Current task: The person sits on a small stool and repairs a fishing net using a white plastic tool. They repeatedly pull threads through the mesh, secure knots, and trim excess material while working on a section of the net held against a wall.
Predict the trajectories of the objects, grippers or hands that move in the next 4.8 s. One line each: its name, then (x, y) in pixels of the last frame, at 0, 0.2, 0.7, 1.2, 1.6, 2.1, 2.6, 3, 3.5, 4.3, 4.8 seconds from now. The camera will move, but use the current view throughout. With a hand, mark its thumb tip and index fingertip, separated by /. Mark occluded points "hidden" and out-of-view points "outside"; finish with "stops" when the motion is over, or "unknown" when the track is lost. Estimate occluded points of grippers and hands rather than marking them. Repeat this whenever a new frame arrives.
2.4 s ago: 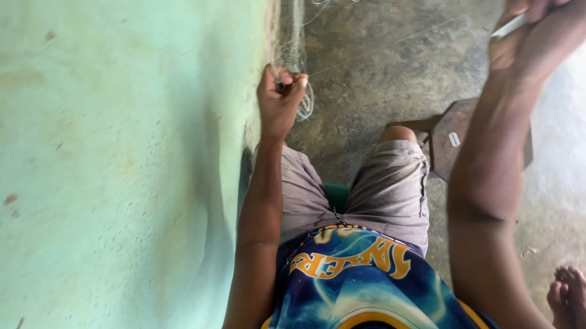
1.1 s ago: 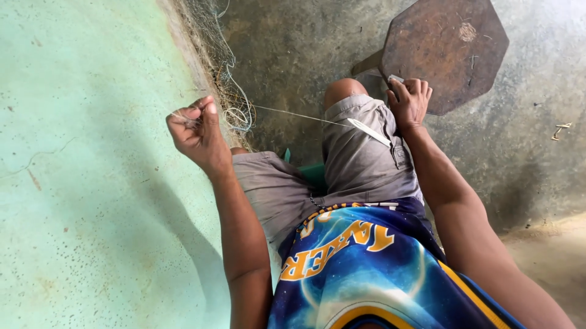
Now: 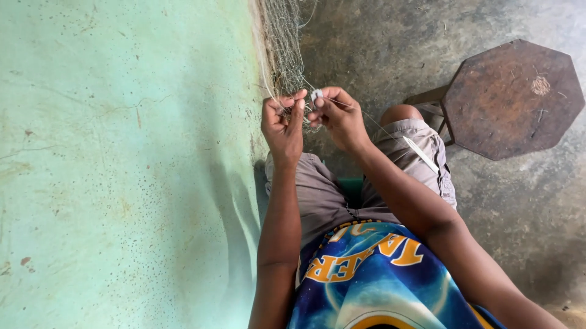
fishing net: (286, 55) (288, 58) (284, 63) (283, 67) (280, 70) (276, 74) (276, 90) (279, 97) (295, 95) (309, 84) (315, 100)
white plastic netting needle: (420, 154) (420, 154) (420, 154) (420, 154) (420, 154) (420, 154) (438, 129) (489, 107) (494, 123) (503, 118) (503, 118)
razor blade: (317, 95) (313, 87) (313, 91) (315, 91) (312, 91) (309, 105) hidden hidden hidden (469, 106) (469, 106)
left hand: (301, 102)/(293, 103) (300, 104)/(291, 104) (301, 104)/(295, 106) (300, 104)/(293, 105) (299, 107)/(292, 106) (295, 110)/(288, 108) (275, 112)/(263, 116) (264, 117)/(252, 121) (266, 117)/(255, 118) (263, 118)/(255, 117) (254, 130)/(248, 130)
right hand: (318, 102)/(319, 96) (315, 95)/(316, 88) (313, 96)/(312, 91) (316, 94)/(316, 91) (316, 96)/(312, 93) (313, 110)/(309, 112) (456, 96)/(454, 94) outside (508, 49)/(506, 57) (498, 147)/(499, 148) outside

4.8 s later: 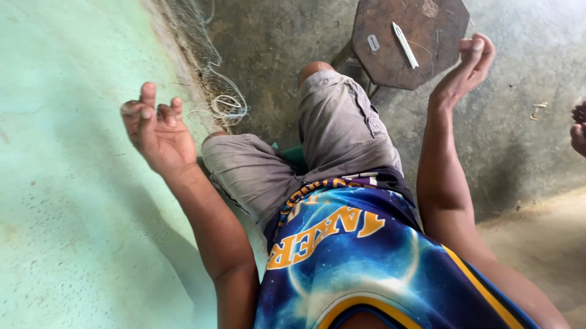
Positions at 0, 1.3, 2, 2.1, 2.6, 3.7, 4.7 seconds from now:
fishing net: (206, 64) (237, 23) (257, 39) (258, 42) (258, 39) (264, 29) (262, 63)
left hand: (150, 109)/(142, 111) (212, 78)/(212, 83) (205, 78)/(209, 80) (205, 78)/(209, 80) (202, 82)/(210, 83) (214, 119)/(216, 115) (204, 128)/(205, 128)
right hand: (479, 40)/(475, 36) (327, 41)/(323, 41) (338, 35)/(337, 43) (342, 36)/(339, 41) (342, 26)/(340, 32) (387, 47)/(384, 47) (376, 65)/(374, 66)

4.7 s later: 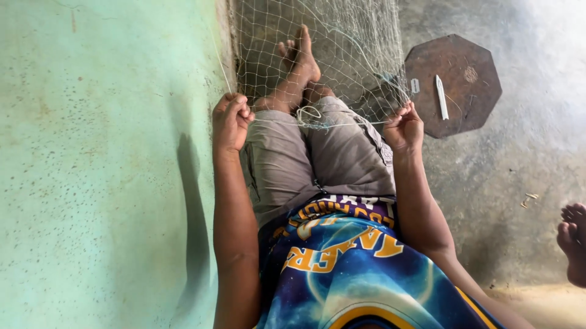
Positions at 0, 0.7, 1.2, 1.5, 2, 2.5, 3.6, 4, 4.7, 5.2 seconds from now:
fishing net: (316, 59) (315, 58) (310, 56) (308, 64) (302, 54) (299, 63) (297, 69) (297, 64) (295, 64) (284, 67)
left hand: (243, 97)/(243, 97) (251, 109)/(249, 106) (234, 103)/(241, 104) (259, 94)/(258, 88) (266, 91)/(270, 91) (258, 97)/(262, 100) (233, 114)/(238, 117) (256, 121)/(261, 120) (262, 122)/(266, 123) (246, 123)/(249, 124)
right hand: (411, 101)/(410, 100) (409, 97)/(407, 97) (408, 91)/(389, 90) (396, 91)/(379, 91) (388, 88)/(374, 88) (377, 93)/(374, 95) (366, 101)/(364, 101) (360, 91)/(364, 87) (336, 83)/(336, 80) (341, 83)/(348, 76)

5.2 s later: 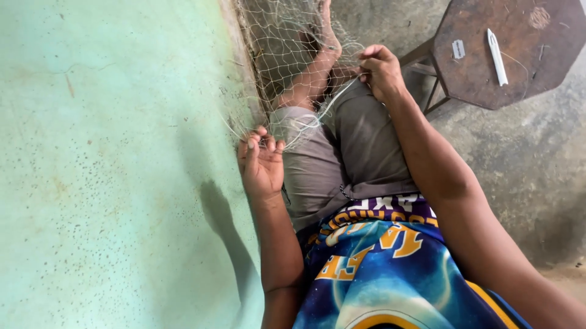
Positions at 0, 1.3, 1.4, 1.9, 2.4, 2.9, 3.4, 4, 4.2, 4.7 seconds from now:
fishing net: (288, 66) (284, 46) (284, 48) (287, 47) (278, 42) (270, 41) (278, 49) (236, 63) (234, 65) (255, 56)
razor blade: (458, 49) (458, 49) (458, 49) (458, 49) (458, 49) (458, 49) (458, 49) (432, 66) (410, 69) (340, 78)
left hand: (254, 142)/(258, 143) (256, 140)/(259, 141) (254, 143)/(258, 144) (253, 142)/(258, 142) (258, 137)/(262, 136) (245, 164)/(251, 160) (236, 149)/(239, 146) (228, 152)/(231, 149) (240, 148)/(244, 145) (281, 114)/(275, 114)
right hand: (361, 64)/(367, 54) (341, 36)/(337, 25) (334, 31)/(331, 15) (332, 26)/(327, 5) (333, 43)/(323, 40) (337, 41)/(334, 34) (444, 67)/(472, 46) (431, 70)/(435, 61) (453, 59)/(451, 53) (348, 79)/(347, 75)

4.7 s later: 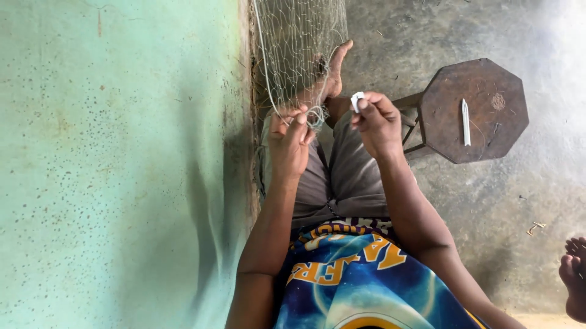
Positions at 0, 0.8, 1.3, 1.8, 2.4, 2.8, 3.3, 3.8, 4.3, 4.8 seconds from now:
fishing net: (295, 57) (297, 69) (296, 71) (290, 75) (288, 79) (293, 77) (300, 73) (300, 68) (307, 57) (295, 56)
razor blade: (357, 101) (321, 107) (318, 108) (311, 109) (307, 118) (315, 113) (345, 108) (344, 100) (341, 97) (325, 92)
left hand: (302, 117)/(296, 115) (311, 118)/(304, 113) (309, 119)/(301, 111) (304, 120)/(294, 109) (300, 122)/(290, 113) (287, 131)/(279, 130) (301, 114)/(295, 111) (305, 107)/(298, 102) (311, 104)/(309, 98) (310, 102)/(303, 95)
right hand: (363, 103)/(363, 100) (318, 118)/(320, 108) (319, 111)/(317, 110) (314, 108)/(312, 113) (311, 118)/(311, 123) (319, 111)/(314, 115) (350, 107)/(344, 111) (348, 100)/(342, 105) (344, 96)/(339, 99) (324, 101)/(325, 93)

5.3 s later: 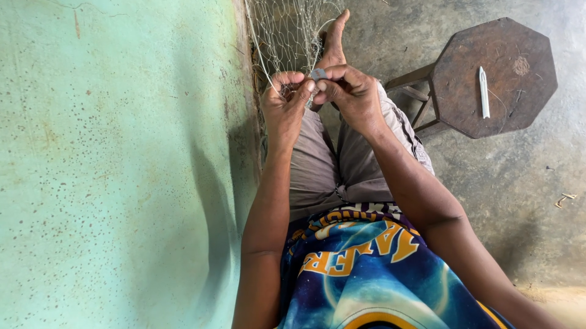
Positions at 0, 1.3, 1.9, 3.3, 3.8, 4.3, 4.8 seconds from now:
fishing net: (286, 41) (284, 51) (284, 52) (306, 41) (313, 45) (286, 43) (291, 40)
white plastic netting needle: (483, 92) (483, 92) (483, 92) (490, 84) (448, 94) (366, 122) (361, 107)
razor blade: (318, 75) (312, 80) (322, 102) (453, 91) stops
left hand: (313, 85)/(305, 78) (306, 93)/(298, 85) (303, 98)/(296, 90) (276, 106)/(268, 105) (328, 119)/(322, 115) (298, 128)/(302, 117) (298, 118)/(306, 108)
right hand: (317, 84)/(318, 78) (316, 82)/(314, 85) (328, 100)/(325, 100) (489, 91)/(489, 88) (443, 84)/(434, 75) (367, 100)/(356, 97) (367, 87)/(362, 89)

